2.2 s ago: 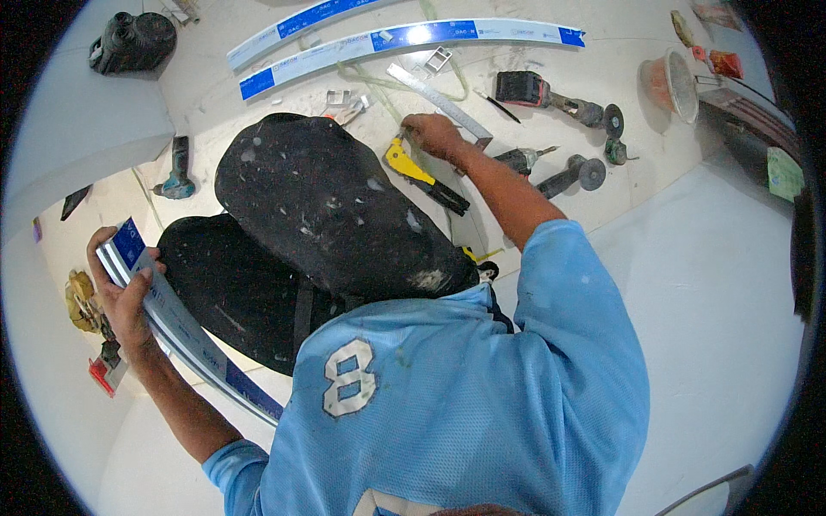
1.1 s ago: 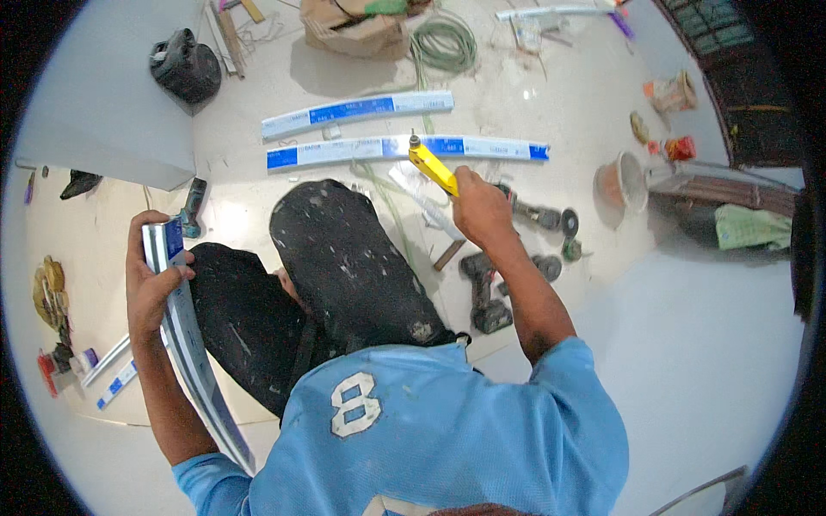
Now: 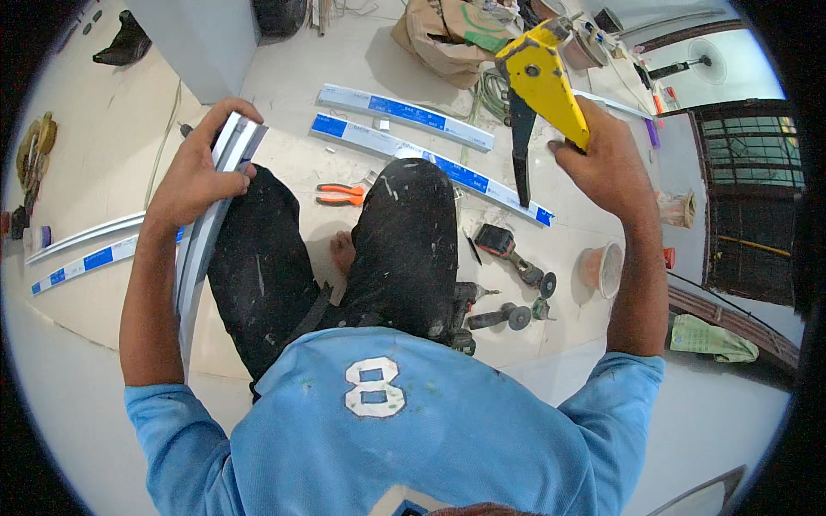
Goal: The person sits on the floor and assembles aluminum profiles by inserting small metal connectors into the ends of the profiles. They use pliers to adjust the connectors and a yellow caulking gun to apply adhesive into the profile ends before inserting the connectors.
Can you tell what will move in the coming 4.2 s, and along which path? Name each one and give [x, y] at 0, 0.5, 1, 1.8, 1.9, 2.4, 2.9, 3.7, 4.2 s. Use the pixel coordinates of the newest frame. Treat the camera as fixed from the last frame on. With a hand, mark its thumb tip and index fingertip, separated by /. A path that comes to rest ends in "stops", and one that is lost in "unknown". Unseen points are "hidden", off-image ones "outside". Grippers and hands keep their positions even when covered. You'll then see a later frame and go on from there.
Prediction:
yellow hand rivet gun: [552, 101] [523, 103] [451, 139] [466, 124] [445, 145] [393, 172] [389, 177] [394, 183] [393, 188]
aluminum profile with blue and white film: [197, 252] [203, 240] [198, 241] [215, 243] [210, 249] [205, 247] [219, 238] [245, 216] [229, 244]
left hand: [240, 183]/[255, 126] [248, 179]/[261, 125] [245, 181]/[260, 126] [268, 198]/[292, 132] [275, 203]/[303, 138] [289, 213]/[331, 151] [299, 207]/[338, 154] [303, 201]/[347, 162] [303, 202]/[346, 160]
right hand: [527, 142]/[564, 115] [525, 147]/[543, 124] [442, 184]/[474, 148] [456, 171]/[461, 140] [446, 190]/[446, 154] [427, 205]/[416, 165] [428, 199]/[414, 166] [440, 194]/[424, 163] [448, 214]/[425, 172]

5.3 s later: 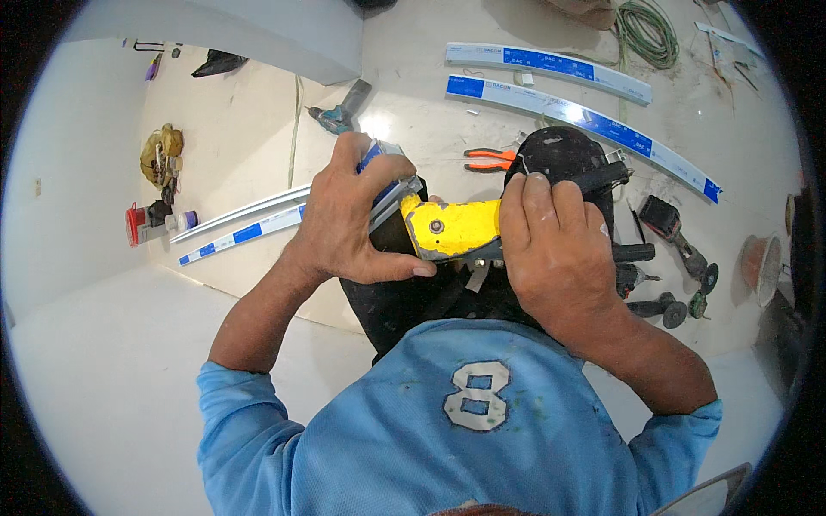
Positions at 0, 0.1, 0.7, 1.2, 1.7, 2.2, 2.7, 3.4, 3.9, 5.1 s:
yellow hand rivet gun: [475, 227] [472, 227] [455, 266] [455, 280] [458, 280] [458, 280] [454, 279] [450, 274] [448, 270] [438, 247]
aluminum profile with blue and white film: [385, 187] [384, 186] [348, 205] [345, 219] [356, 237] [344, 222] [344, 219] [346, 215] [352, 230] [346, 218]
left hand: [427, 272]/[406, 170] [426, 276]/[405, 173] [417, 318]/[386, 202] [421, 326]/[388, 216] [425, 325]/[371, 200] [425, 324]/[387, 216] [420, 326]/[385, 215] [382, 244]/[379, 214] [383, 241]/[381, 205] [384, 232]/[370, 191]
right hand: [525, 225]/[522, 177] [523, 224]/[520, 178] [493, 246]/[489, 217] [488, 256]/[483, 230] [491, 255]/[484, 232] [490, 257]/[483, 230] [488, 257]/[480, 231] [486, 256]/[475, 229] [487, 254]/[480, 225] [492, 236]/[471, 189]

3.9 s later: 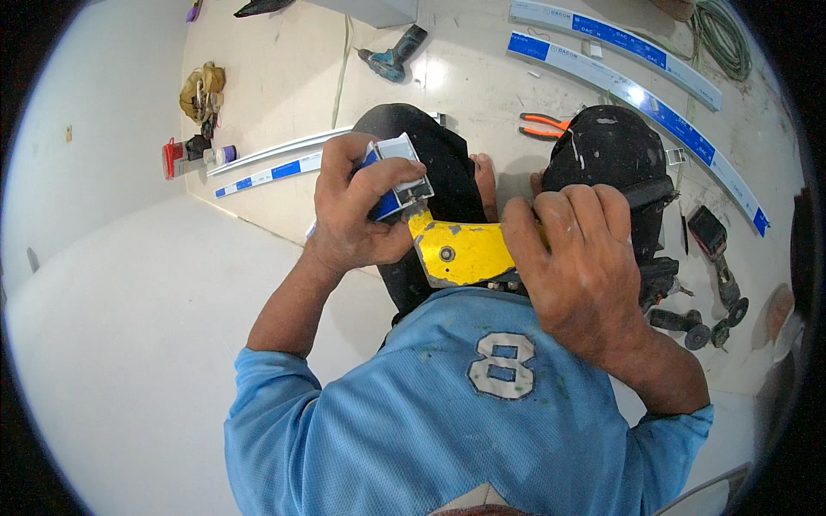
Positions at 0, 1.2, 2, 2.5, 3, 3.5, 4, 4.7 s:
yellow hand rivet gun: [485, 250] [479, 225] [484, 201] [557, 161] [703, 185] [699, 199] [639, 193] [651, 203]
aluminum profile with blue and white film: [387, 191] [384, 174] [402, 148] [365, 213] [366, 202] [374, 185] [377, 172] [391, 191]
left hand: [421, 205]/[422, 168] [423, 196]/[411, 152] [432, 182]/[415, 129] [403, 149]/[398, 110] [404, 142]/[405, 100] [413, 120]/[416, 90] [374, 64]/[410, 89] [439, 123]/[441, 114]
right hand: [531, 240]/[528, 208] [539, 223]/[525, 169] [540, 227]/[538, 156] [607, 218]/[613, 149] [679, 241]/[703, 208] [680, 243]/[688, 218] [628, 235]/[638, 226] [649, 233]/[647, 219]

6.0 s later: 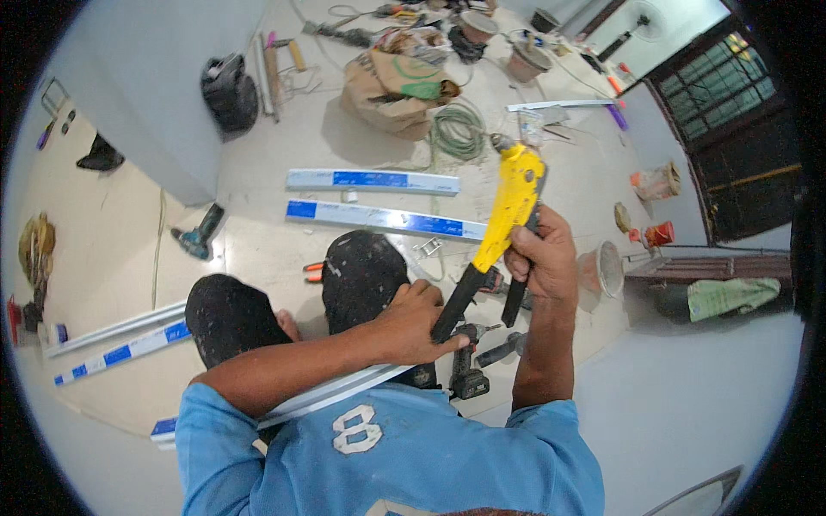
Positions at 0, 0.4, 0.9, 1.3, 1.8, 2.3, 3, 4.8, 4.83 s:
yellow hand rivet gun: [511, 209] [503, 221] [473, 224] [464, 228] [452, 212] [388, 223] [418, 216] [359, 189] [359, 190]
left hand: [458, 348]/[456, 315] [434, 199]/[432, 162] [421, 176]/[417, 162] [403, 183]/[403, 178] [373, 157]/[378, 159] [325, 173]/[319, 152] [358, 192]/[357, 182] [396, 205]/[354, 175] [396, 205]/[353, 176]
right hand: [511, 230]/[506, 216] [503, 242]/[502, 222] [476, 253]/[475, 224] [467, 263]/[466, 223] [444, 251]/[453, 209] [406, 263]/[391, 216] [428, 240]/[419, 199] [431, 171]/[427, 198] [433, 172]/[429, 199]

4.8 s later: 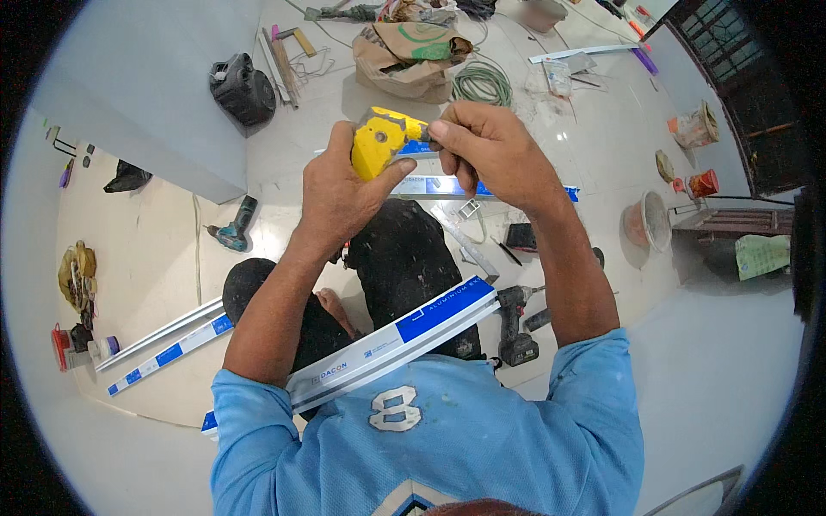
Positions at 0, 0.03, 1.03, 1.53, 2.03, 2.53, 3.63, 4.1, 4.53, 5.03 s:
yellow hand rivet gun: [369, 155] [369, 155] [386, 181] [381, 177] [344, 194] [286, 191] [298, 197] [296, 191] [287, 196] [295, 208]
orange-handled pliers: [363, 248] [363, 248] [363, 248] [363, 248] [363, 248] [363, 248] [491, 155] [476, 161] [422, 209] [443, 218]
left hand: [409, 165]/[364, 142] [410, 164]/[363, 142] [387, 190]/[384, 153] [386, 196]/[387, 160] [346, 200]/[353, 180] [280, 197]/[292, 176] [305, 214]/[302, 173] [298, 212]/[306, 167] [283, 223]/[304, 174] [288, 233]/[311, 190]
right hand: [434, 124]/[438, 152] [436, 124]/[439, 153] [451, 153]/[452, 173] [448, 151]/[466, 157] [404, 150]/[420, 148] [432, 252]/[434, 250] [470, 197]/[494, 147] [458, 189]/[429, 166] [413, 242]/[388, 224] [428, 244]/[417, 234]

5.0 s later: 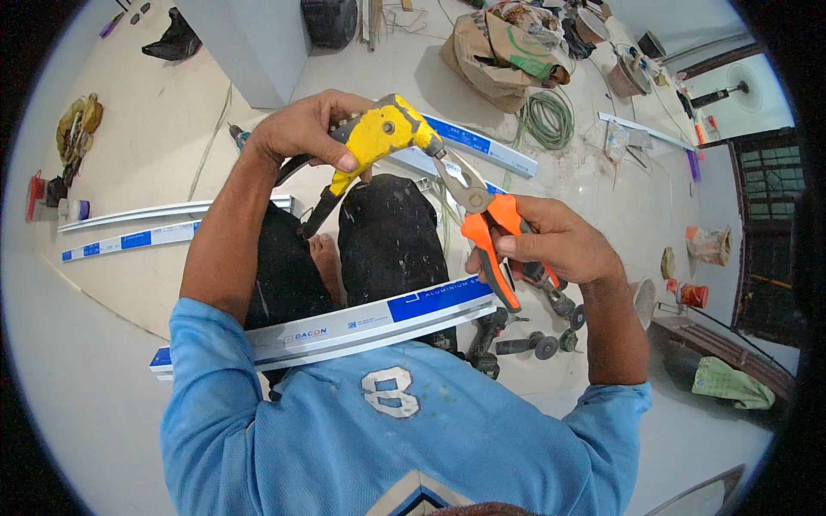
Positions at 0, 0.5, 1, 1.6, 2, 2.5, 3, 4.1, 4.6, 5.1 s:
yellow hand rivet gun: [364, 148] [400, 138] [395, 141] [411, 165] [412, 170] [415, 171] [413, 176] [362, 146] [390, 165] [399, 164]
orange-handled pliers: [493, 224] [514, 162] [458, 264] [454, 277] stops
small metal rivet: hidden hidden hidden hidden hidden hidden hidden hidden [486, 188] [485, 145]
left hand: [350, 170]/[384, 138] [404, 145]/[411, 132] [399, 154]/[409, 136] [408, 189]/[419, 150] [408, 195]/[421, 153] [411, 198]/[425, 155] [408, 202]/[424, 158] [366, 159]/[373, 121] [393, 186]/[403, 146] [399, 180]/[417, 148]
right hand: [497, 247]/[479, 231] [521, 180]/[528, 163] [451, 272]/[457, 275] [504, 165]/[487, 186] [483, 170]/[481, 177] [485, 175]/[491, 170] [482, 189]/[487, 185] [431, 245]/[437, 246] [494, 190]/[491, 186] [504, 158]/[506, 146]

